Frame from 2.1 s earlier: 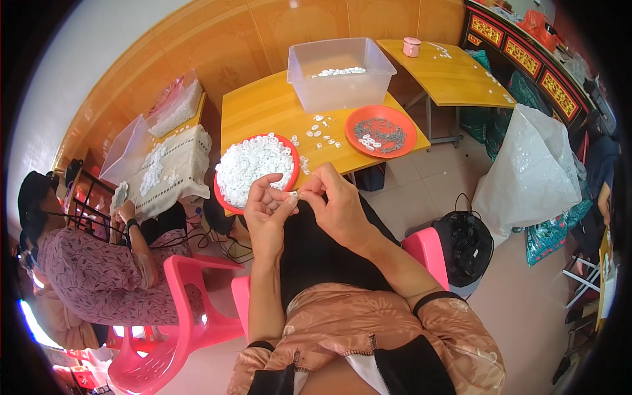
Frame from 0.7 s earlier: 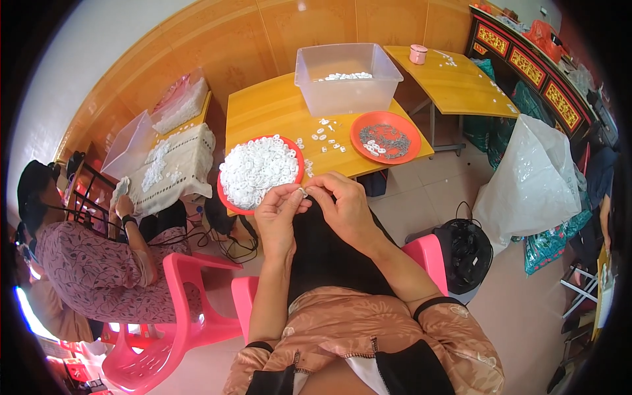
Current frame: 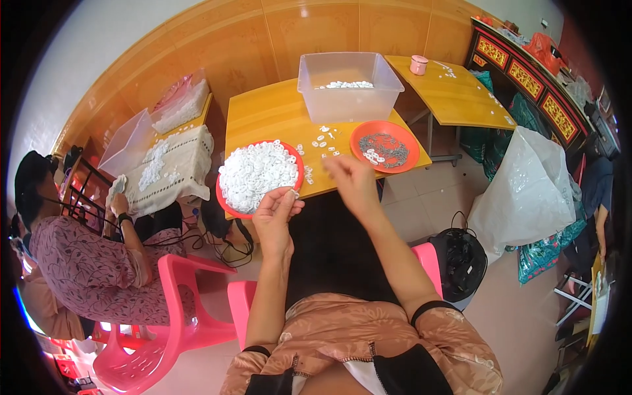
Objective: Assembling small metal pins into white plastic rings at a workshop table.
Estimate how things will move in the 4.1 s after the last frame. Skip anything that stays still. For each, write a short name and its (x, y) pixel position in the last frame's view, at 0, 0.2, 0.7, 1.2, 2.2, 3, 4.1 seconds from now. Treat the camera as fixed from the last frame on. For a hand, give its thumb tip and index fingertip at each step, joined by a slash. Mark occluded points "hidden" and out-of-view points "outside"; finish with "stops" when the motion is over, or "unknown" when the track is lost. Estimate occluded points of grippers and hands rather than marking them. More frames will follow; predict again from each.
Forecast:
white plastic ring: hidden hidden hidden hidden (303, 187) (300, 188) (292, 200)
right hand: (331, 165)/(329, 165) (333, 141)/(334, 142) (318, 139)/(320, 140) (313, 135)/(312, 133) (317, 186)/(315, 180) (314, 190)/(314, 181) (310, 195)/(312, 195)

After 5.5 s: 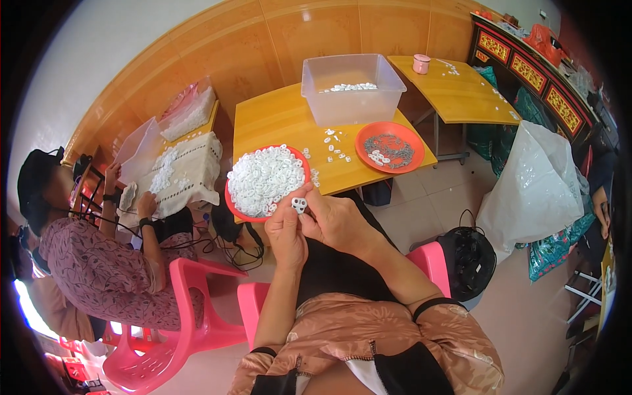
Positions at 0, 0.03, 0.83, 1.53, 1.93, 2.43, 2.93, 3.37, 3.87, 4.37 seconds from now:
left hand: (292, 205)/(304, 189) (292, 206)/(304, 189) (290, 203)/(307, 191) (268, 198)/(278, 188) (270, 195)/(279, 186) (275, 194)/(284, 187) (296, 191)/(302, 188) (343, 169)/(335, 162) (340, 186)/(338, 179) (336, 195)/(338, 191)
right hand: (305, 215)/(311, 203) (305, 215)/(311, 204) (305, 215)/(312, 205) (334, 165)/(347, 169) (344, 124)/(349, 125) (337, 161)/(334, 160) (338, 188)/(344, 181) (350, 190)/(352, 190) (352, 188)/(354, 186) (353, 179)/(354, 176)

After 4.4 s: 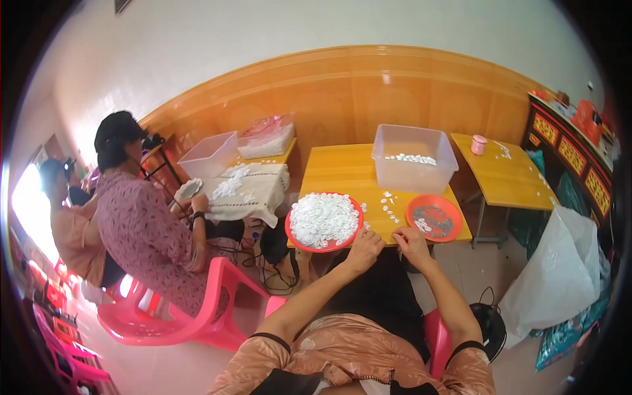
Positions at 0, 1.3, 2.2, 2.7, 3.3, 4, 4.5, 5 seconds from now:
small white plastic insert: hidden (347, 241) (344, 240) (346, 243) (352, 245) (323, 229) hidden hidden
left hand: (379, 247)/(382, 244) (343, 243)/(344, 237) (343, 245)/(344, 235) (345, 247)/(347, 237) (351, 248)/(352, 240) (323, 234)/(323, 226) (334, 233)/(334, 226) (342, 228)/(343, 221)
right hand: (397, 237)/(399, 235) (361, 245)/(357, 243) (358, 246)/(356, 236) (359, 247)/(358, 237) (362, 246)/(373, 245) (400, 216)/(400, 214) (396, 201)/(399, 202) (392, 201)/(394, 203)

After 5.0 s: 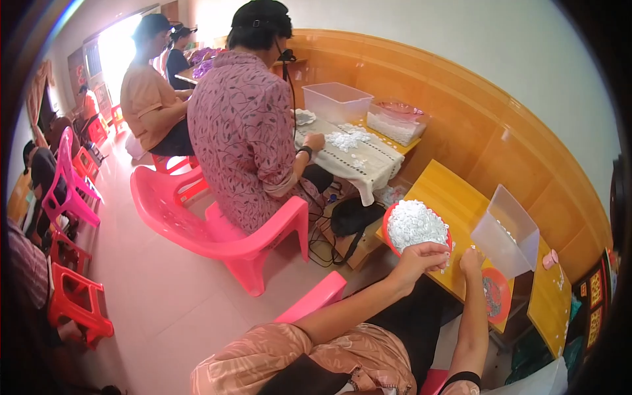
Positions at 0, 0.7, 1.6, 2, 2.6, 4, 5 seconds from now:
left hand: (445, 256)/(448, 250) (439, 256)/(442, 252) (441, 271)/(447, 266) (441, 268)/(444, 261) (444, 271)/(446, 263) (441, 275)/(450, 268) (439, 265)/(452, 268)
right hand: (469, 254)/(469, 256) (478, 252)/(477, 251) (457, 278)/(459, 269) (459, 277)/(459, 266) (455, 278)/(458, 268) (452, 280)/(443, 283) (436, 280)/(447, 280)

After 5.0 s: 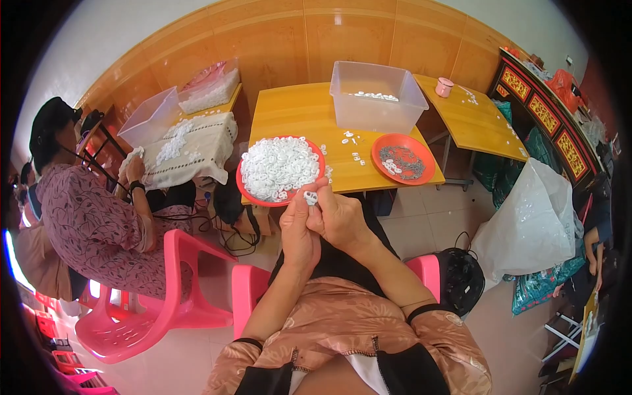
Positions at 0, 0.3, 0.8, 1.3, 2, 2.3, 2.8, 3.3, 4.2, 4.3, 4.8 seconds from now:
white plastic ring: (311, 198) (310, 200) (304, 196) (357, 85) hidden hidden hidden hidden hidden hidden hidden
small white plastic insert: hidden hidden hidden hidden hidden hidden (321, 175) (265, 178) (258, 181) stops
left hand: (298, 196)/(319, 183) (297, 198)/(314, 187) (283, 191)/(297, 178) (273, 188)/(282, 181) (242, 185)/(249, 178) unknown
right hand: (312, 208)/(323, 199) (307, 209)/(319, 204) (310, 199)/(314, 198) (362, 96)/(361, 108) (342, 175)/(341, 174) (334, 192)/(337, 184) (332, 179)/(335, 177) (282, 188)/(275, 179) (299, 183)/(302, 181) stops

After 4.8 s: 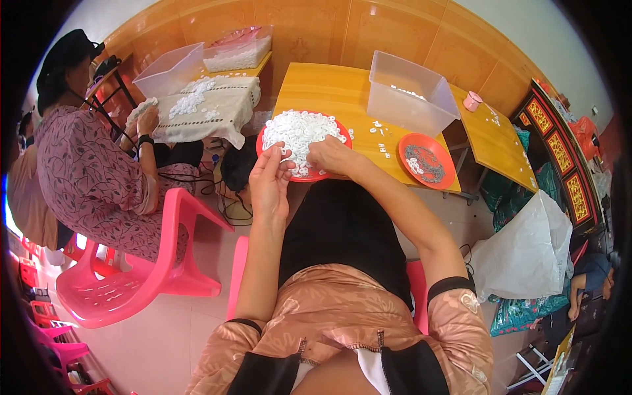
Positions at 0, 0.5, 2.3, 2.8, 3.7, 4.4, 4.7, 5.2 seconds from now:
small white plastic insert: (284, 151) (284, 152) (341, 173) (341, 173) (335, 172) (263, 144) (268, 144) (318, 159)
left hand: (277, 149)/(284, 144) (277, 149)/(283, 144) (341, 178)/(346, 163) (341, 179)/(346, 164) (333, 178)/(338, 163) (264, 147)/(262, 134) (268, 148)/(267, 134) (317, 164)/(319, 152)
right hand: (320, 165)/(320, 162) (318, 166)/(319, 164) (357, 178)/(353, 167) (359, 178)/(359, 166) (351, 175)/(357, 165) (343, 148)/(345, 146) (337, 148)/(341, 143) (352, 151)/(348, 147)

